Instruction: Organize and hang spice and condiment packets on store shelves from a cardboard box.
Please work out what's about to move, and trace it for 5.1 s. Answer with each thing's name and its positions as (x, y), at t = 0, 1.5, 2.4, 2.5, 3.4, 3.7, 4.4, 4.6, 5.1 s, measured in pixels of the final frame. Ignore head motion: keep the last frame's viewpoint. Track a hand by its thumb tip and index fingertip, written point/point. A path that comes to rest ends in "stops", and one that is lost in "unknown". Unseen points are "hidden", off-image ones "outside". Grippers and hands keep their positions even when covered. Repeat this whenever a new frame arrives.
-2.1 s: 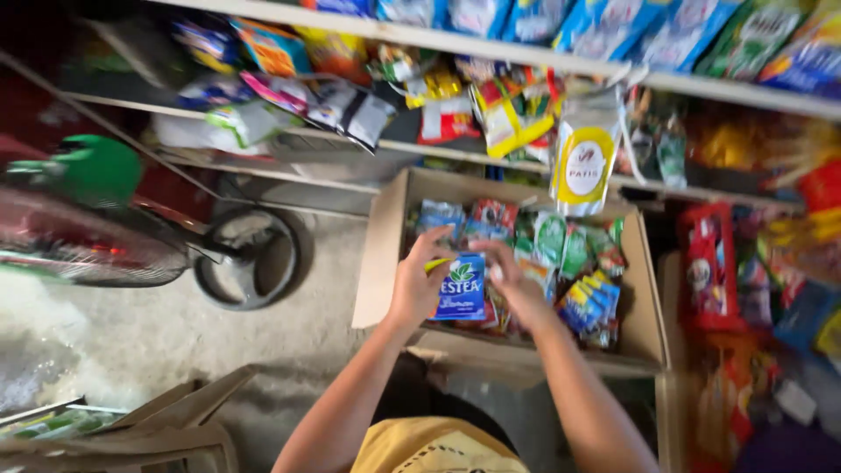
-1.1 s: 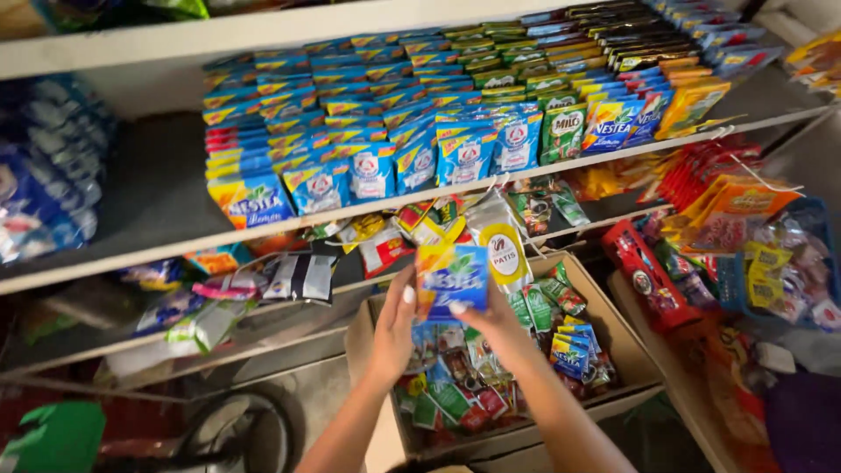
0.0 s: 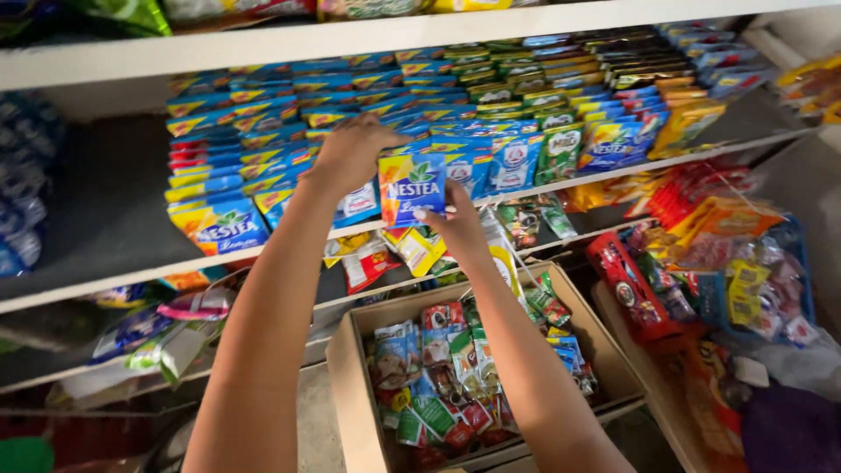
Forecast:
Nestea lemon sachet: (413, 189) (422, 177) (437, 177) (435, 180) (423, 179) stops
left hand: (370, 154)/(411, 139) (412, 197)/(412, 141) (422, 180)/(424, 128) (421, 193)/(424, 127) (408, 191)/(402, 122) (402, 188)/(399, 121) (420, 180)/(408, 123) (418, 188)/(408, 121) (413, 193)/(406, 127)
right hand: (419, 213)/(434, 181) (436, 202)/(447, 192) (467, 197)/(465, 181) (467, 195)/(467, 182) (461, 192)/(468, 180) (474, 176)/(480, 169) (446, 193)/(447, 187) stops

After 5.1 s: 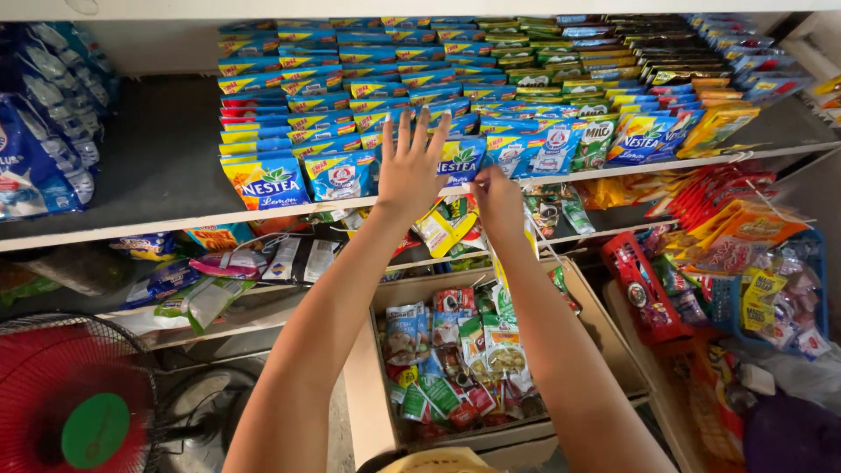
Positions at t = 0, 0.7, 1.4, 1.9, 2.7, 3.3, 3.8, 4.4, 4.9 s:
yellow Patis pouches with hook: (528, 243) (528, 243) (505, 238) (547, 218) (672, 226) (656, 234) stops
left hand: (445, 179)/(445, 113) (441, 363)/(430, 330) (423, 365)/(409, 341) (459, 294)/(454, 263) (629, 250)/(593, 206) (623, 235)/(591, 200) (566, 293)/(540, 263) (350, 282)/(337, 265) (348, 267)/(346, 260)
right hand: (471, 183)/(481, 179) (495, 411)/(493, 409) (507, 257)/(487, 257) (561, 250)/(564, 251) (674, 247)/(673, 247) (665, 233)/(670, 233) (631, 278)/(615, 280) (382, 264)/(371, 263) (385, 258)/(383, 257)

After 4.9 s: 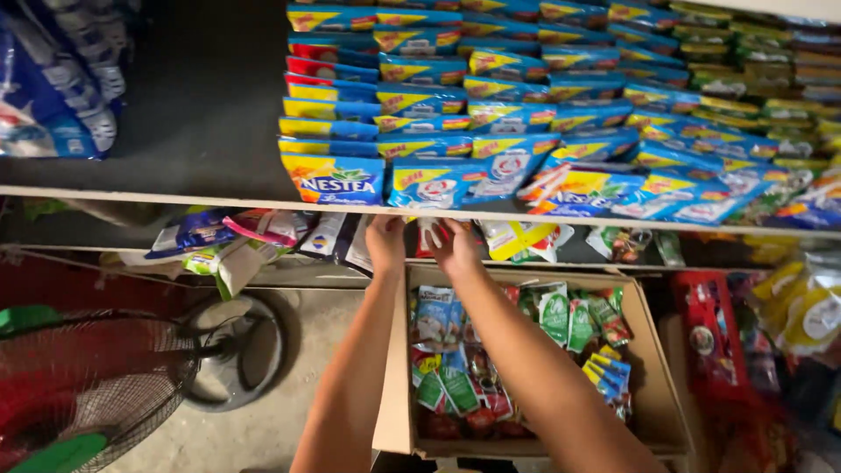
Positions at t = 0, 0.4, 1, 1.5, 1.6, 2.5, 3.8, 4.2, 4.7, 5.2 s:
white wire hook: (427, 231) (542, 290) (714, 325) (663, 295) (646, 298) (666, 288) stops
McCormick curry mix packet: (533, 367) (533, 367) (533, 367) (523, 373) (521, 374) (505, 384) outside outside (745, 296) (808, 304)
McCormick Caldereta mix packet: hidden hidden hidden hidden hidden hidden hidden hidden (577, 375) (492, 396)
left hand: (404, 222)/(403, 214) (535, 334)/(547, 321) (668, 359)/(683, 357) (628, 353)/(636, 337) (622, 362)/(631, 343) (473, 405)/(457, 383) (636, 434)/(637, 381) (602, 357)/(612, 301) (562, 292)/(579, 246) (466, 399)/(463, 384)
right hand: (446, 219)/(443, 216) (531, 288)/(533, 283) (624, 276)/(617, 254) (606, 298)/(596, 291) (600, 327)/(590, 326) (524, 413)/(525, 386) (661, 436)/(694, 380) (638, 356)/(674, 303) (599, 300)/(621, 253) (517, 421)/(517, 396)

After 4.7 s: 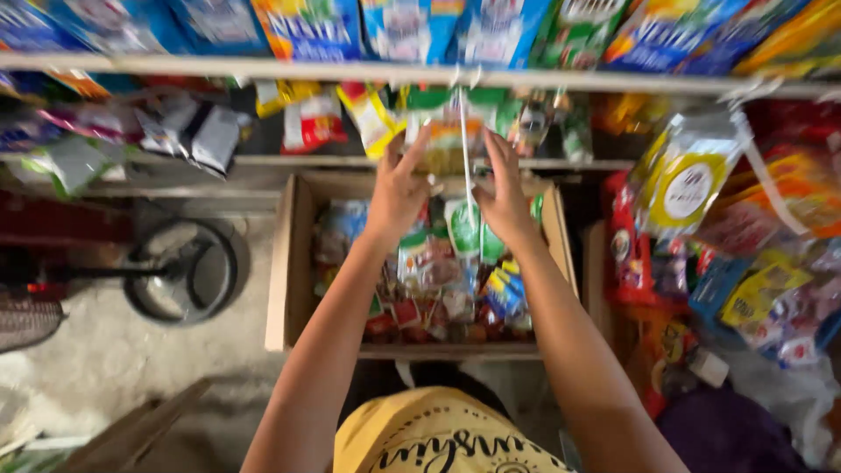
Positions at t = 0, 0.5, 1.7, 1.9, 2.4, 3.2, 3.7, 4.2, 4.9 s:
McCormick Caldereta mix packet: (434, 267) (423, 302) (455, 302) (463, 297) (473, 245) (436, 141) stops
McCormick curry mix packet: (410, 256) (410, 256) (410, 256) (410, 256) (410, 256) (410, 256) (415, 288) (428, 313) (447, 286)
left hand: (425, 184)/(424, 128) (396, 307)/(396, 294) (425, 305)/(428, 284) (426, 295)/(427, 268) (434, 253)/(415, 225) (406, 197)/(403, 151) (411, 296)/(400, 279) (412, 319)/(406, 304) (420, 290)/(399, 257)
right hand: (477, 192)/(485, 135) (444, 324)/(448, 302) (487, 316)/(492, 289) (498, 307)/(509, 272) (506, 258)/(527, 213) (508, 213)/(513, 174) (441, 298)/(443, 293) (436, 323)/(435, 314) (475, 290)/(481, 266)

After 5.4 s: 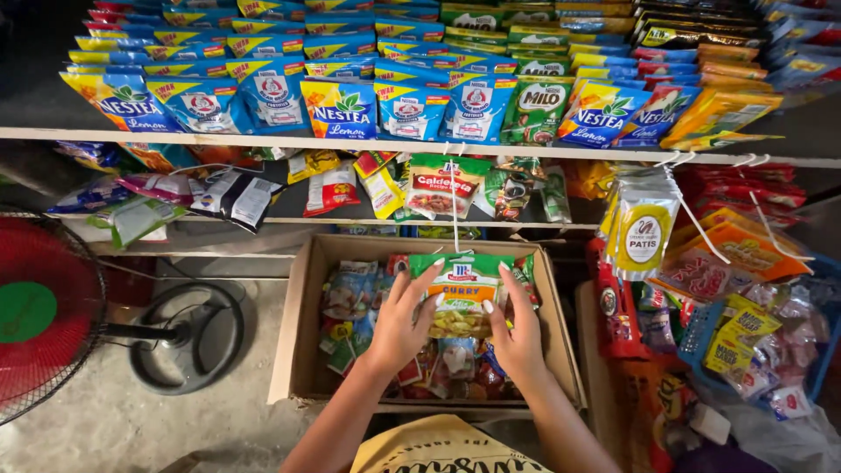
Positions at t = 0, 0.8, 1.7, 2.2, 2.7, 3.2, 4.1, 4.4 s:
McCormick curry mix packet: (459, 296) (449, 198) hidden hidden hidden hidden (444, 197) (444, 197)
dark brown sauce sachet: hidden hidden hidden hidden (452, 391) (497, 395) hidden hidden
green and white vinegar pouch: (370, 311) (370, 311) (370, 311) (370, 311) (370, 311) (366, 328) (399, 350) (452, 349)
left hand: (434, 301)/(436, 267) (434, 239)/(428, 202) (369, 392)/(365, 376) (390, 421)/(394, 404) (396, 396)/(397, 393) (400, 387)/(391, 378) (428, 341)/(423, 314) (453, 302)/(447, 281)
right hand: (491, 304)/(503, 271) (477, 233)/(480, 200) (464, 400)/(467, 382) (439, 376)/(465, 352) (461, 396)/(467, 390) (499, 409)/(515, 395) (433, 393)/(429, 361) (457, 358)/(453, 334)

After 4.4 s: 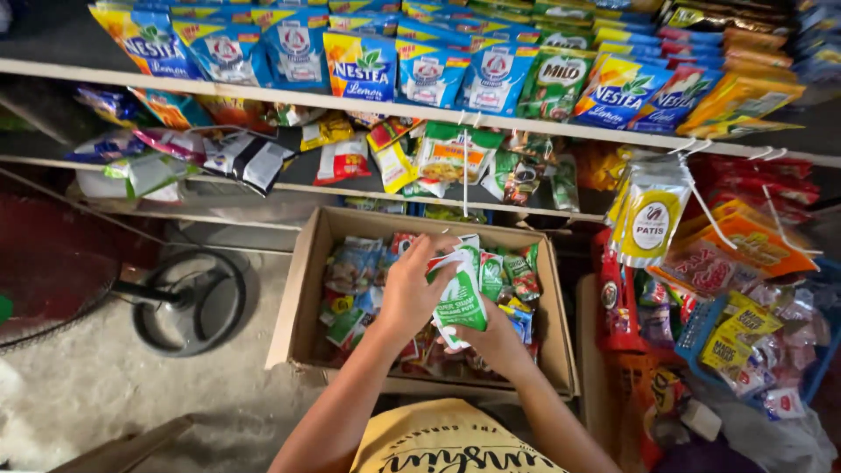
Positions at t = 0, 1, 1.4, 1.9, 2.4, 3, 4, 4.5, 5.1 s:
green and white vinegar pouch: (459, 297) (471, 243) (466, 193) (447, 184) stops
green and white vinegar pouch: (491, 275) (491, 275) (491, 275) (491, 275) (491, 275) (471, 271) (439, 314) (470, 354) (479, 336)
left hand: (455, 267)/(450, 245) (466, 189)/(471, 177) (466, 147)/(447, 129) (405, 275)/(406, 263) (385, 373)/(383, 369) (389, 376)/(388, 371) (447, 328)/(443, 325) (460, 281)/(457, 272) (475, 252)/(476, 233)
right hand: (453, 329)/(451, 305) (468, 283)/(480, 259) (466, 232)/(464, 224) (459, 270)/(452, 264) (442, 364)/(439, 355) (482, 302)/(501, 288) (432, 358)/(438, 340) (456, 326)/(462, 300) (457, 302)/(460, 276)

